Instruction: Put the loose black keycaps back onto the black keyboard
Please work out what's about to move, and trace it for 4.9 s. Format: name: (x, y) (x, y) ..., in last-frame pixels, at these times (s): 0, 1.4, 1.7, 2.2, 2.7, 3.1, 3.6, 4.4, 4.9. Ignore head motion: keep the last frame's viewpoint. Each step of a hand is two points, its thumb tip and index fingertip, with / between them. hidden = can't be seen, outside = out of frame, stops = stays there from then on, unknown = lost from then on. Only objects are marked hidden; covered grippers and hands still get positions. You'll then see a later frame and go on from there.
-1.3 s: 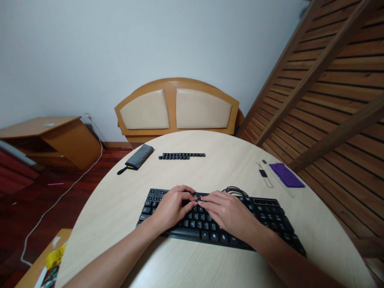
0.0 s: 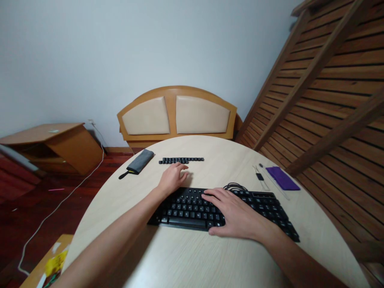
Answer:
black keycap: (184, 162) (191, 192) (191, 194) (193, 200) stops
left hand: (187, 173)/(188, 170) (190, 194)/(192, 192) (189, 197)/(192, 194) (192, 203)/(196, 200) (192, 203)/(194, 201) stops
right hand: (213, 233)/(202, 197) (213, 232)/(202, 199) (212, 234)/(200, 201) (212, 237)/(198, 203) (210, 238)/(197, 202) (210, 237)/(196, 206) (209, 237)/(195, 205) (207, 240)/(192, 205) (205, 241)/(192, 205)

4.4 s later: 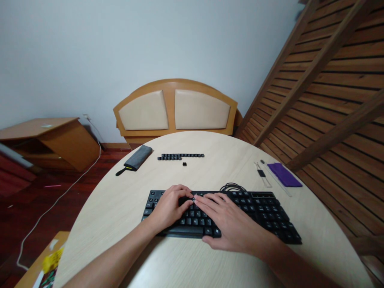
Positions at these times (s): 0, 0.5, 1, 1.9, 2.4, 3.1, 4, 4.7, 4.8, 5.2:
black keycap: (184, 164) (184, 164) (184, 164) (184, 184) (192, 210) (194, 210) (187, 198) stops
left hand: (191, 201)/(193, 199) (191, 201)/(194, 199) (186, 175)/(188, 170) (182, 187)/(183, 184) (191, 212)/(195, 208) (193, 214)/(198, 207) (186, 200)/(189, 197) (184, 198)/(185, 199) (183, 199)/(185, 198) (185, 200)/(188, 198)
right hand: (208, 239)/(193, 203) (206, 239)/(192, 203) (205, 240)/(193, 202) (206, 238)/(194, 204) (201, 218)/(194, 205) (201, 213)/(195, 208) (200, 220)/(192, 200) (199, 221)/(192, 201) (200, 220)/(192, 201) (200, 224)/(190, 199)

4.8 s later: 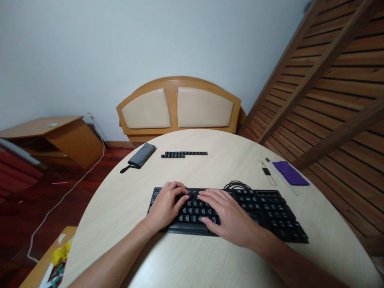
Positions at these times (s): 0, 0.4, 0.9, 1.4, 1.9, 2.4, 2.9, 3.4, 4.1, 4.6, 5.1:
left hand: (187, 196)/(189, 196) (189, 197)/(192, 196) (189, 198)/(192, 196) (190, 198)/(195, 196) (190, 198)/(197, 196) (190, 198)/(196, 196) (191, 198)/(193, 196) (191, 198)/(193, 198) (191, 196)/(193, 196) (165, 165)/(165, 163) (161, 160)/(161, 157)
right hand: (204, 217)/(197, 198) (204, 221)/(194, 196) (204, 225)/(193, 200) (205, 224)/(193, 199) (204, 225)/(193, 199) (204, 224)/(193, 199) (204, 225)/(193, 200) (204, 224)/(193, 200) (204, 223)/(193, 199) (207, 219)/(196, 195) (207, 219)/(197, 195)

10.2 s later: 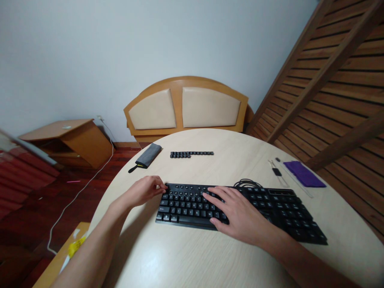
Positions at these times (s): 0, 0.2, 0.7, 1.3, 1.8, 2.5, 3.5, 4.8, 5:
black keycap: (172, 156) (172, 156) (172, 156) (172, 156) (172, 156) (172, 157) (167, 169) (171, 184) (170, 185)
left hand: (167, 190)/(165, 192) (168, 190)/(166, 193) (167, 191)/(166, 193) (166, 188)/(166, 191) (170, 167)/(170, 159) (170, 161)/(171, 157) (168, 169)/(167, 170) (172, 183)/(176, 183) (171, 184)/(175, 185)

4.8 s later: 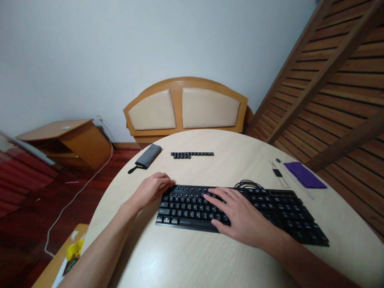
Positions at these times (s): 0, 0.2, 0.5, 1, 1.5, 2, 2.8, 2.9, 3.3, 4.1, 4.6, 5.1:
left hand: (172, 184)/(176, 185) (172, 185)/(175, 186) (171, 187)/(174, 186) (168, 188)/(172, 188) (169, 190)/(173, 192) (170, 192)/(175, 194) (170, 192)/(173, 192) (169, 191)/(173, 192) (171, 192)/(173, 193) (170, 193)/(171, 193) (175, 163)/(175, 157) (174, 160)/(174, 157)

